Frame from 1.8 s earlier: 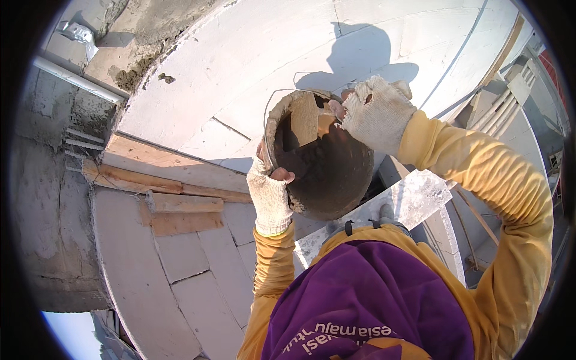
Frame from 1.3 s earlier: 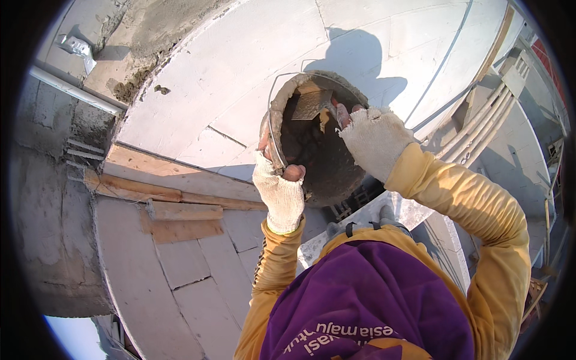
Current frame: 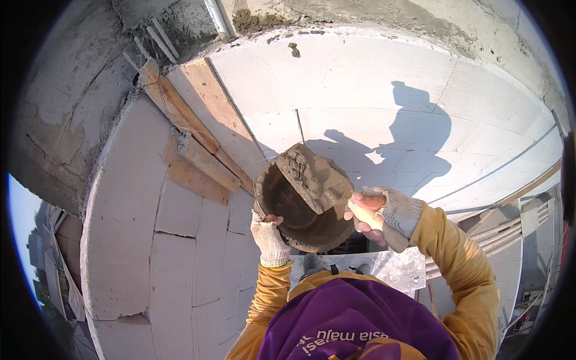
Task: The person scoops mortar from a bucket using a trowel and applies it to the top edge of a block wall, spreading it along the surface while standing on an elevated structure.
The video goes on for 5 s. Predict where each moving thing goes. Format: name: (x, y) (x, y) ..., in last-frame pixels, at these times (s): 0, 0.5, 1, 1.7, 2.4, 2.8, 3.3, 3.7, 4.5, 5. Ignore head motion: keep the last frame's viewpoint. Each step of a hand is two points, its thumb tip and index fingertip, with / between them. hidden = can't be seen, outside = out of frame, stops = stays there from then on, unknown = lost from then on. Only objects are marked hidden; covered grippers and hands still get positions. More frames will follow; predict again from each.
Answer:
mortar-stained black bucket: (304, 207) (291, 222) (284, 213) (273, 215) (282, 215) (323, 209) (424, 226) (374, 214) (451, 227) (394, 239)
steel trowel with wooden handle: (320, 183) (273, 8) (288, 16) (413, 27) (502, 70) (491, 69) (527, 87) (398, 310) (389, 330) outside
left hand: (278, 219)/(266, 198) (271, 237)/(263, 218) (265, 230)/(266, 225) (253, 229)/(253, 223) (258, 225)/(258, 218) (280, 222)/(275, 201) (333, 202)/(331, 192) (322, 193)/(321, 188) (432, 207)/(435, 203) (360, 235)/(360, 230)
right hand: (359, 193)/(350, 218) (313, 46)/(324, 38) (332, 61)/(334, 53) (449, 78)/(459, 79) (517, 116)/(520, 115) (509, 110)/(512, 109) (522, 135)/(524, 131) (382, 321)/(382, 321) (368, 334)/(367, 333) outside

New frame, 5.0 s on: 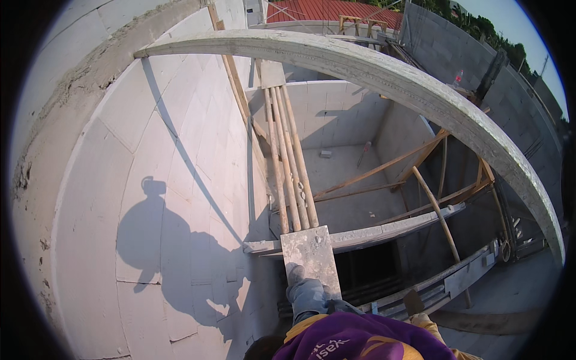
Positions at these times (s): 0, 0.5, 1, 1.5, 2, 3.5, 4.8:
mortar-stained black bucket: (265, 348) (275, 114) (303, 24) hidden hidden hidden hidden
steel trowel with wooden handle: (413, 302) (412, 278) (404, 281) (394, 285) (384, 289) outside outside
left hand: (269, 346)/(264, 344) (256, 139)/(262, 136) (294, 175)/(293, 178) (281, 228)/(278, 231) (314, 212)/(312, 215) (540, 198)/(536, 184) (415, 277)/(408, 269)
right hand: (411, 327)/(411, 321) (400, 299)/(400, 298) (385, 268)/(385, 271) (381, 250)/(381, 255) (371, 303)/(368, 306) outside outside

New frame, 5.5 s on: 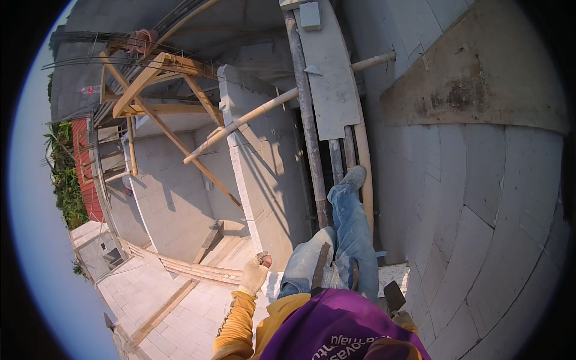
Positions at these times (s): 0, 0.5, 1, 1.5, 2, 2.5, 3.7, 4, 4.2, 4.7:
steel trowel with wooden handle: (394, 296) (447, 163) (418, 89) (406, 54) outside outside (398, 15) (400, 17) (403, 10) outside
left hand: (270, 260)/(267, 254) (276, 243)/(276, 238) (247, 133)/(250, 129) (234, 134)/(238, 134) (202, 42)/(205, 43) (222, 67)/(226, 65) outside (220, 31)/(223, 34) (214, 54)/(218, 54) (222, 25)/(225, 23)
right hand: (397, 310)/(396, 314) (450, 201)/(449, 205) (431, 109)/(435, 129) (416, 68)/(415, 82) (389, 1)/(392, 11) outside/(394, 3) (400, 23)/(400, 33) (405, 24)/(409, 37) (405, 17)/(407, 27) (396, 3)/(399, 11)

